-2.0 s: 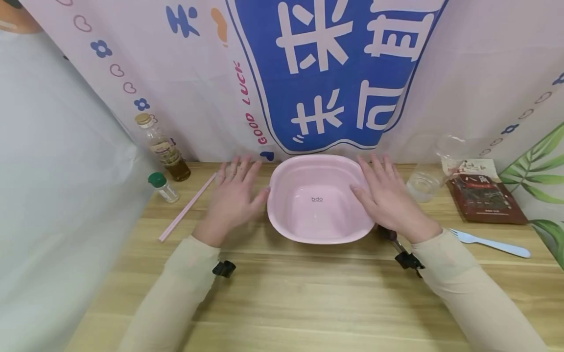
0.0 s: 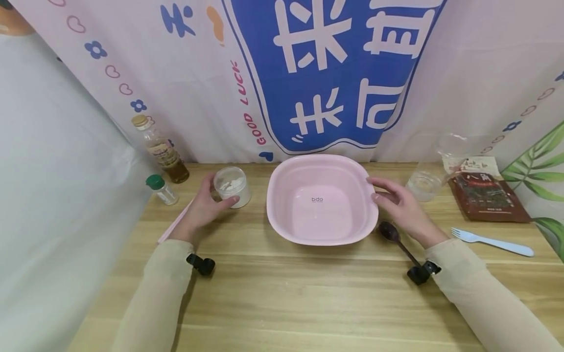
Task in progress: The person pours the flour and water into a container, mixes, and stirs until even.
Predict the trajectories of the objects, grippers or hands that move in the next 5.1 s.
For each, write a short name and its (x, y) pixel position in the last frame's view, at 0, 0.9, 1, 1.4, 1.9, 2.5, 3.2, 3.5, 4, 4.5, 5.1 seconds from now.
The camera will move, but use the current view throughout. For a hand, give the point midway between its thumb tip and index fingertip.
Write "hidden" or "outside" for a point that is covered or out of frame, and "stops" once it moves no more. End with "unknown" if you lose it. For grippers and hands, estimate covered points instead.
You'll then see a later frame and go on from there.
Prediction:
short clear jar of flour: (232, 187) (230, 189) (229, 188) (231, 189) (246, 186) (264, 180) (275, 181) (281, 183) (289, 186) (294, 188) (299, 190)
left hand: (220, 184) (221, 183) (220, 183) (223, 183) (240, 179) (260, 178) (272, 178) (281, 181) (290, 185) (295, 187) (302, 189)

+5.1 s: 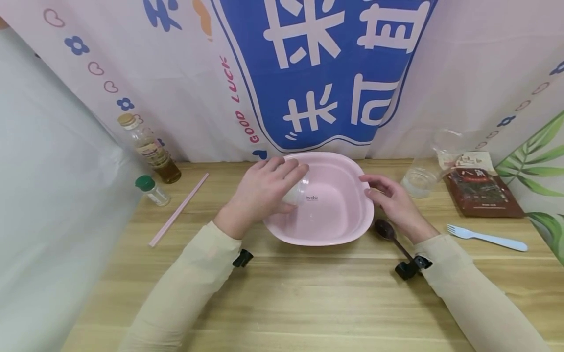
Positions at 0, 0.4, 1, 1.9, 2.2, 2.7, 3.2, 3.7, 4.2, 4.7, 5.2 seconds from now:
short clear jar of flour: (293, 190) (295, 191) (297, 193) (298, 194) (300, 190) (301, 193) (302, 198) stops
left hand: (296, 188) (297, 190) (299, 191) (300, 192) (300, 189) (302, 191) (303, 198) stops

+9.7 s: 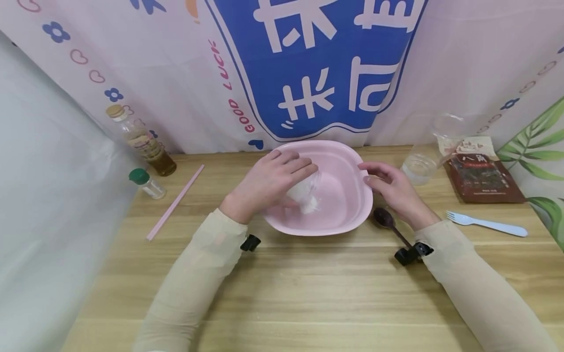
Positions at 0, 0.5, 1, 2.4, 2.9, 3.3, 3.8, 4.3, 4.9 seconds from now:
short clear jar of flour: (300, 189) (305, 189) (305, 190) (304, 192) (302, 188) (293, 182) (284, 179) (258, 173) (217, 182)
left hand: (302, 187) (304, 189) (304, 190) (305, 190) (301, 187) (292, 181) (276, 179) (252, 173) (209, 171)

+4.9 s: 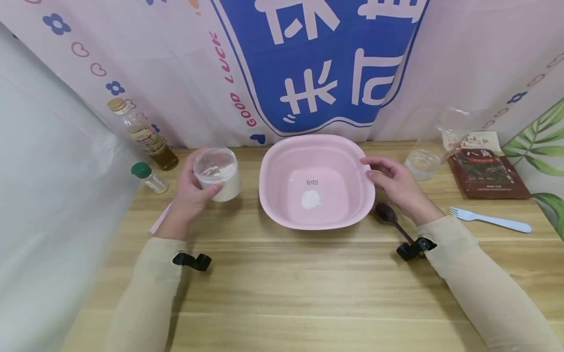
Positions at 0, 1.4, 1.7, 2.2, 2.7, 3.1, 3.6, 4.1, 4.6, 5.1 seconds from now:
left hand: (210, 166) (201, 173) (193, 164) (223, 169) (246, 176) (255, 179) stops
right hand: (355, 165) (356, 166) (355, 166) (359, 164) (365, 164) (381, 165) (413, 167) (444, 165) (438, 150) (427, 142)

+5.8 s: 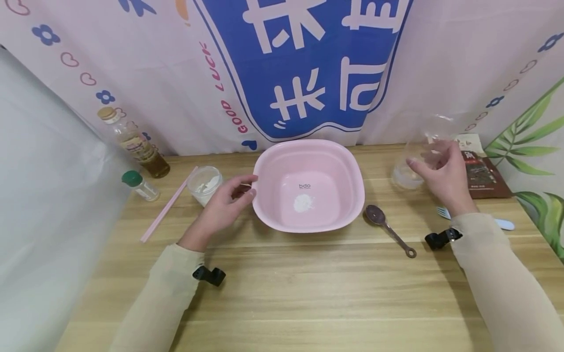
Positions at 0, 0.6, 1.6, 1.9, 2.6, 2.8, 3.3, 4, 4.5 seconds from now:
tall clear water jar: (422, 153) (414, 161) (382, 171) stops
right hand: (411, 152) (399, 160) (378, 172) stops

